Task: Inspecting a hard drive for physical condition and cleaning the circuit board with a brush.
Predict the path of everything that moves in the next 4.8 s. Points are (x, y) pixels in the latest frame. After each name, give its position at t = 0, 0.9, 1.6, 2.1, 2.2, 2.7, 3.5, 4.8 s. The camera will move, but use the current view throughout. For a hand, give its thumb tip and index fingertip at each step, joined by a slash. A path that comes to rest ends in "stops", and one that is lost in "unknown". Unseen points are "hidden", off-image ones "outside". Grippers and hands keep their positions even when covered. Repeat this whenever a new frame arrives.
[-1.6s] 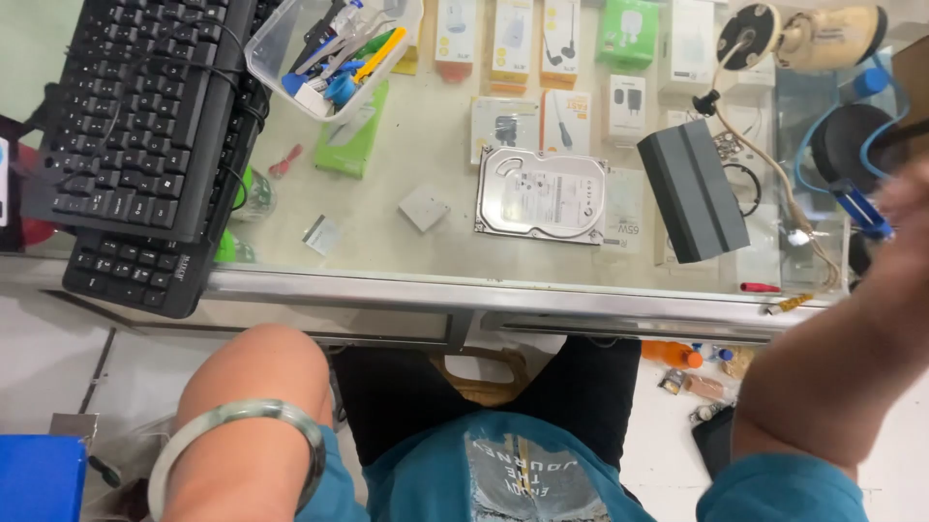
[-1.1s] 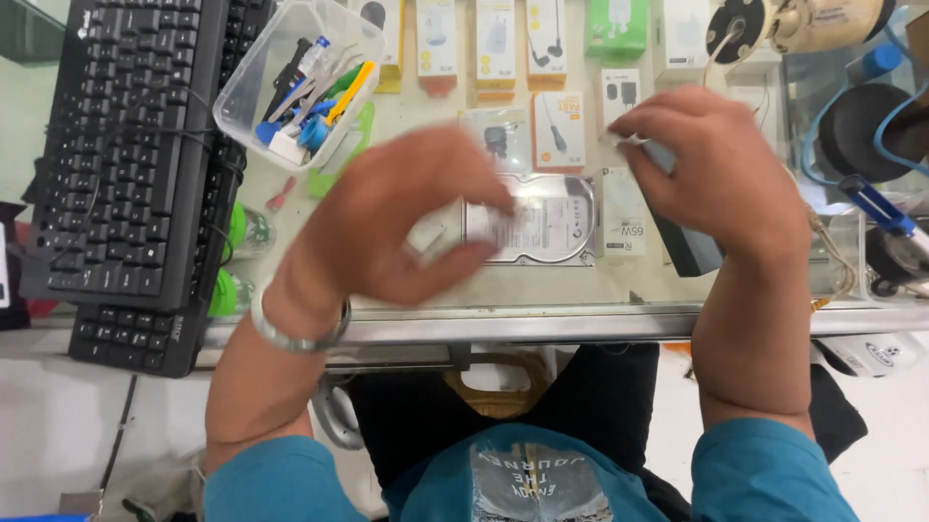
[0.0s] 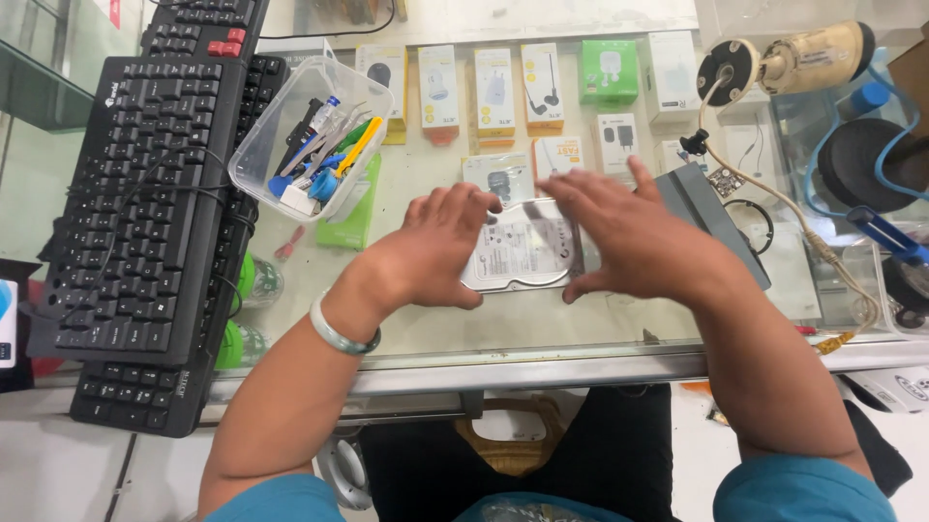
3.5-inch hard drive: (511, 244) (511, 239) (524, 231) (515, 243) (506, 243) (506, 240) (505, 170) (509, 175)
dark gray grooved box: (711, 229) (711, 229) (648, 178) (638, 168) (628, 151) (598, 125) (626, 132) (626, 132)
left hand: (476, 299)/(494, 211) (464, 299)/(495, 200) (476, 293)/(505, 204) (508, 262)/(512, 157) (518, 221)/(508, 142) (494, 299)/(525, 186) (453, 174)/(499, 132) (408, 119)/(478, 115)
right hand: (565, 297)/(541, 179) (668, 211)/(691, 148) (641, 243)/(636, 135) (663, 210)/(658, 125) (646, 193)/(649, 112) (608, 157)/(630, 108) (592, 163)/(574, 132) (571, 190)/(564, 147)

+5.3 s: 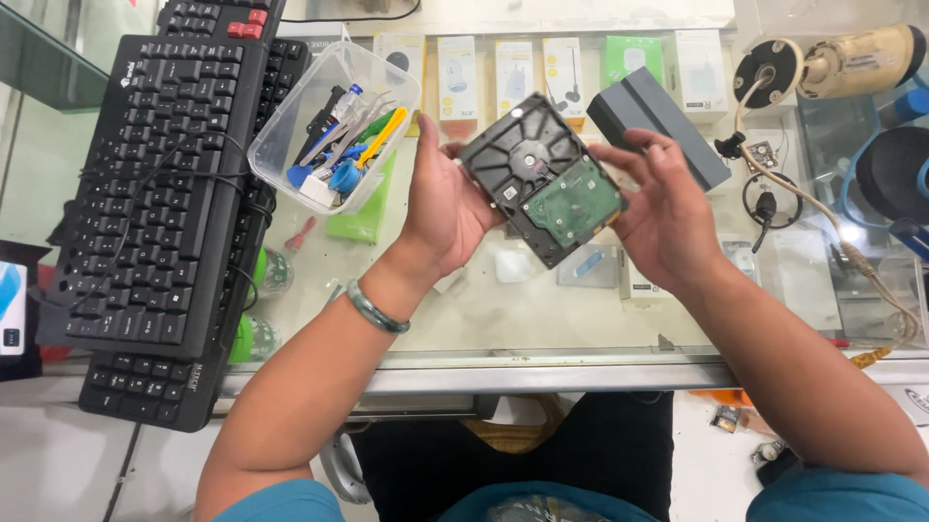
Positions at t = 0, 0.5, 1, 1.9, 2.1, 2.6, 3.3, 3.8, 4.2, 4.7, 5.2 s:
3.5-inch hard drive: (541, 180) (545, 207) (537, 232) (536, 231) (536, 230) (536, 238) (534, 232) (514, 242) (514, 241) (515, 240) (539, 190)
clear plastic container of tools: (334, 128) (334, 128) (334, 128) (334, 128) (334, 128) (334, 128) (356, 126) (391, 105) (338, 95) (329, 101) (329, 101)
left hand: (422, 120)/(468, 145) (482, 127)/(500, 136) (505, 142)/(501, 180) (483, 127)/(491, 170) (482, 128)/(496, 167) (465, 166)/(457, 148) (297, 96)/(300, 82) (334, 103)/(329, 83) (288, 102)/(276, 83) (343, 99)/(353, 61) (466, 242)/(484, 132)
right hand: (659, 156)/(635, 137) (636, 172)/(624, 128) (633, 175)/(609, 134) (591, 299)/(598, 150) (592, 291)/(596, 154) (593, 297)/(585, 191) (593, 283)/(580, 155) (575, 294)/(560, 182) (574, 293)/(560, 181) (564, 299)/(559, 170) (573, 248)/(608, 148)

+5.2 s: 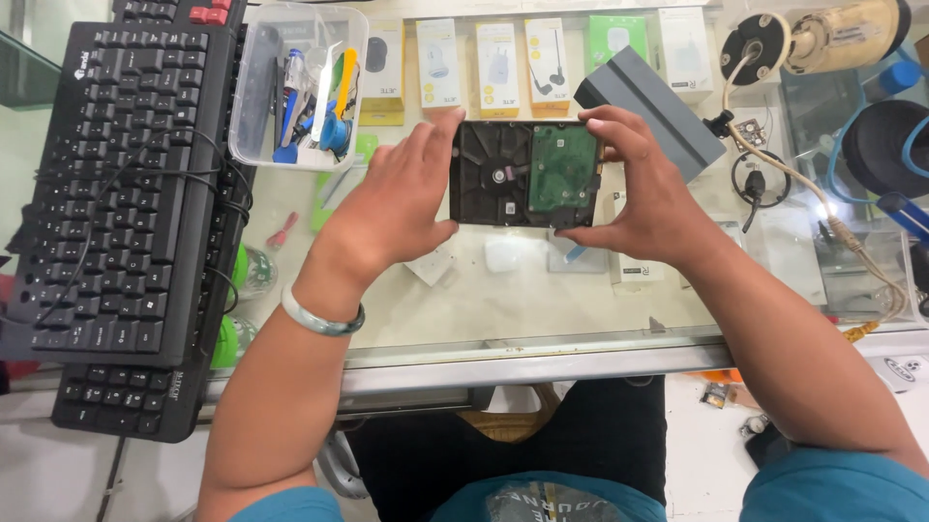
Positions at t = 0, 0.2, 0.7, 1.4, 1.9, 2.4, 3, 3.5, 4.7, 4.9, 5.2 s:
3.5-inch hard drive: (524, 174) (523, 165) (523, 143) (521, 147) (524, 147) (518, 153) (543, 161) (587, 180) (552, 158) (555, 162) (553, 124)
left hand: (451, 231)/(465, 116) (468, 224)/(463, 101) (470, 197)/(458, 89) (474, 198)/(460, 93) (472, 202)/(472, 82) (488, 218)/(470, 93) (518, 244)/(491, 118) (553, 274)/(536, 162) (489, 152)/(587, 212) (516, 198)/(563, 206) (551, 220)/(492, 132)
right hand: (560, 233)/(593, 127) (557, 226)/(603, 128) (558, 207)/(622, 80) (556, 213)/(600, 99) (555, 213)/(600, 103) (549, 225)/(593, 105) (564, 237)/(613, 93) (574, 260)/(606, 109) (607, 164)/(573, 140) (631, 154)/(584, 125) (709, 162)/(594, 98)

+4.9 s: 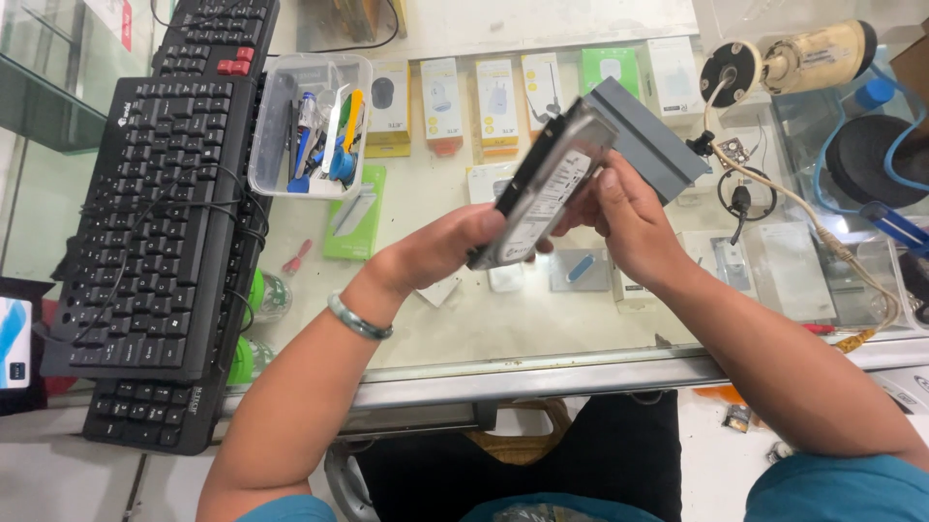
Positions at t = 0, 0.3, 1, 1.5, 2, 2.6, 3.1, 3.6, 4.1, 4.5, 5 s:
3.5-inch hard drive: (541, 184) (538, 151) (535, 170) (531, 174) (531, 177) (529, 181) (529, 182) stops
left hand: (504, 218)/(553, 225) (541, 238)/(485, 160) (519, 231)/(467, 100) (512, 229)/(484, 122) (509, 232)/(479, 123) (509, 237)/(475, 110) (511, 244)/(471, 106) (503, 243)/(508, 151) (498, 242)/(513, 155) stops
right hand: (611, 175)/(569, 150) (681, 179)/(575, 126) (621, 150)/(582, 138) (617, 155)/(589, 152) (612, 158)/(583, 154) (610, 161)/(572, 155) (606, 164)/(573, 159) stops

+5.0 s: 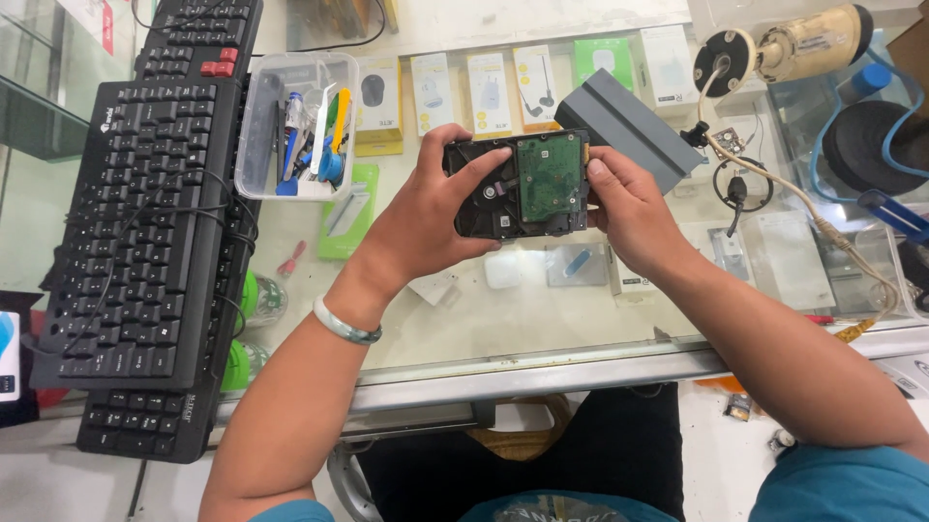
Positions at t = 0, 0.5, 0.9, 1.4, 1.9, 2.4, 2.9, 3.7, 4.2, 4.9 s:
left hand: (490, 243)/(503, 152) (490, 243)/(500, 150) (493, 240)/(500, 153) (487, 233)/(501, 155) (494, 240)/(507, 129) (485, 247)/(469, 111) (478, 245)/(472, 116) (480, 246)/(477, 118) (479, 255)/(480, 120) (271, 136)/(243, 128)
right hand: (598, 163)/(562, 157) (599, 165)/(565, 161) (599, 164)/(566, 157) (594, 164)/(559, 159) (576, 174)/(579, 162) (593, 158)/(564, 161) (593, 175)/(562, 165) (580, 175)/(553, 158) stops

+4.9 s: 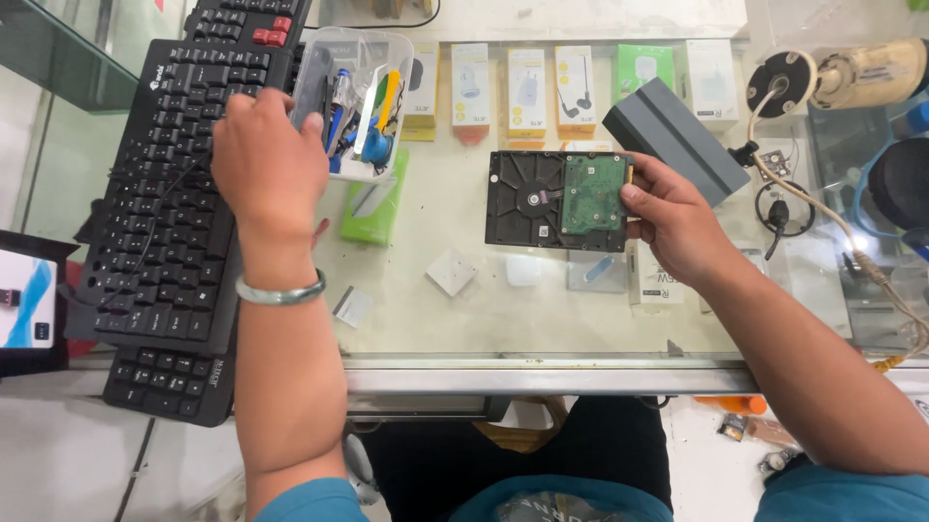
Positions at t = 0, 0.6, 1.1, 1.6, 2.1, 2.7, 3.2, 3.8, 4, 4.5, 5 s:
3.5-inch hard drive: (559, 200) (557, 204) (552, 214) (544, 237) (544, 240) (548, 237) (545, 236) (532, 232) (531, 231) (526, 221) (521, 221)
clear plastic container of tools: (348, 104) (356, 118) (353, 121) (358, 126) stops
orange contact cleaner spray can: hidden hidden hidden hidden hidden hidden (915, 127) (915, 127) (906, 123) stops
left hand: (323, 113)/(295, 103) (312, 153)/(305, 100) (345, 138)/(342, 93) (343, 150)/(350, 97) (425, 153)/(423, 108) (519, 297)/(545, 174) (516, 294)/(539, 174) (499, 287)/(528, 165) (497, 284)/(534, 169) (495, 272)/(530, 155) (493, 272)/(527, 152)
right hand: (625, 187)/(604, 159) (624, 187)/(598, 180) (617, 196)/(598, 173) (608, 216)/(594, 197) (613, 210)/(604, 208) (588, 304)/(598, 167) (586, 302)/(584, 178) (616, 220)/(616, 165) unknown

